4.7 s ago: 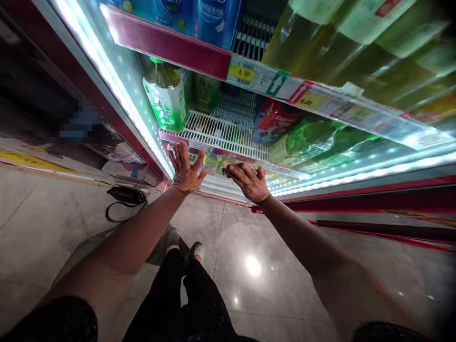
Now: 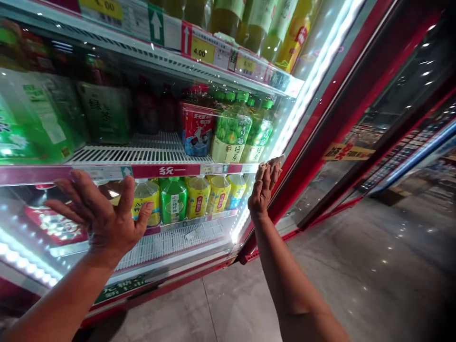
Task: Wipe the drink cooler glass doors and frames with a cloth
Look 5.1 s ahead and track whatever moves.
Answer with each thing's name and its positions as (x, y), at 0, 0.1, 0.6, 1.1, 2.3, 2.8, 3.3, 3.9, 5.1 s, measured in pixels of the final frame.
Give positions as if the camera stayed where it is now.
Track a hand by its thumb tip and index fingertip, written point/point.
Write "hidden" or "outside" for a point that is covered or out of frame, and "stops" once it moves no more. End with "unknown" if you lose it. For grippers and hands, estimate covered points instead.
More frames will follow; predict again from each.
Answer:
brown patterned cloth: (271, 169) (275, 162) (249, 173) (225, 177) (124, 170) (87, 172) (18, 195) outside (36, 211)
right hand: (260, 182)/(268, 163) (260, 181)/(268, 162) (237, 185)/(247, 166) (213, 189)/(220, 168) (124, 198)/(100, 177) (91, 210)/(65, 192) (38, 221)/outside outside (56, 243)/(2, 237)

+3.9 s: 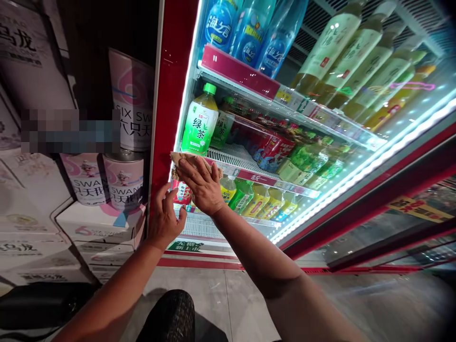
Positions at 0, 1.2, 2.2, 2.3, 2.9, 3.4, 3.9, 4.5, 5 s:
brown patterned cloth: (184, 164) (197, 181) (216, 185) (222, 179) (244, 189) (257, 190) (276, 189) (305, 197) (332, 195)
left hand: (183, 206)/(178, 187) (194, 217)/(192, 195) (204, 211)/(203, 187) (204, 210)/(203, 188) (205, 209)/(201, 188) (206, 209)/(199, 188) stops
right hand: (190, 187)/(176, 173) (199, 201)/(187, 190) (223, 198)/(212, 189) (228, 197)/(218, 187) (247, 201)/(237, 191) (258, 202)/(251, 192) (270, 202)/(268, 191) (290, 201)/(304, 193) (313, 201)/(330, 192)

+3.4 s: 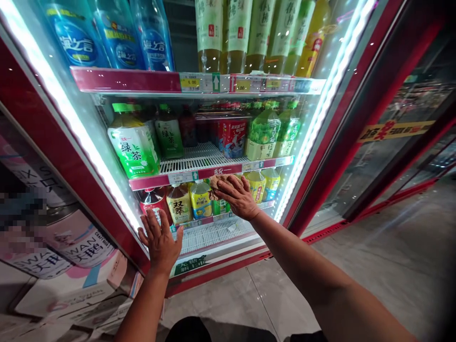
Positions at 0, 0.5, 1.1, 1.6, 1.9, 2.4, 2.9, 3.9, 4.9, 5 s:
brown patterned cloth: (222, 185) (241, 175) (271, 171) (295, 158) (300, 168) (301, 171) (297, 172) (278, 180) (256, 178) (250, 187)
right hand: (228, 196)/(214, 190) (241, 190)/(233, 181) (260, 181)/(266, 168) (282, 171)/(293, 155) (291, 172)/(301, 160) (293, 177)/(303, 170) (289, 176)/(300, 169) (270, 180)/(283, 173) (243, 188)/(258, 176) (238, 193)/(253, 180)

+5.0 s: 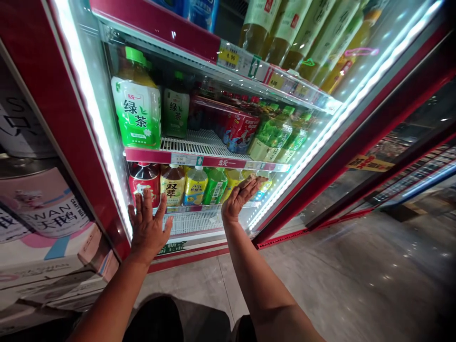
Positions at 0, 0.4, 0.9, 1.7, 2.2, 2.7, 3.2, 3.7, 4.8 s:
brown patterned cloth: (251, 184) (228, 188) (206, 187) (178, 186) (155, 181) (139, 189) (126, 204) (119, 208) (166, 206)
left hand: (172, 216)/(165, 195) (171, 217)/(164, 195) (167, 219)/(163, 197) (161, 222)/(160, 200) (154, 226)/(153, 205) (144, 233)/(137, 211) (141, 240)/(125, 218) (152, 234)/(123, 221) (175, 229)/(160, 211)
right hand: (238, 187)/(255, 178) (217, 196)/(228, 184) (198, 201)/(191, 189) (183, 201)/(167, 191) (168, 202)/(149, 193) (150, 205)/(129, 196) (138, 216)/(117, 210) (136, 224)/(119, 216) (178, 219)/(163, 215)

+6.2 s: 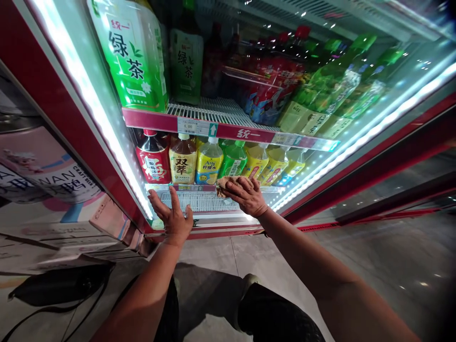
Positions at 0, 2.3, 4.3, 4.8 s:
brown patterned cloth: (228, 186) (301, 190) (286, 189) (277, 192)
left hand: (189, 207)/(172, 186) (189, 208)/(173, 187) (189, 210)/(167, 188) (184, 208)/(158, 189)
right hand: (237, 194)/(223, 190) (298, 184)/(311, 183) (281, 186)/(296, 180) (271, 189)/(284, 188)

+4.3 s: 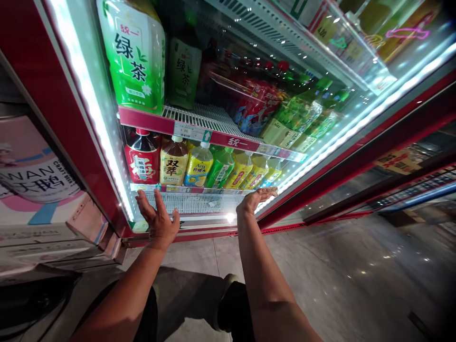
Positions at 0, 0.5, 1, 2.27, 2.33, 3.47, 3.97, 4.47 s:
brown patterned cloth: (266, 194) (259, 196) hidden (224, 193) (221, 194) (194, 187) (178, 197) (163, 193)
left hand: (177, 211)/(158, 189) (172, 210)/(147, 190) (166, 211)/(138, 191) (161, 214)/(142, 191) (161, 213)/(140, 191) (159, 212)/(136, 190) (157, 211)/(141, 188) (154, 211)/(139, 189)
right hand: (263, 190)/(275, 186) (254, 193)/(265, 193) unknown

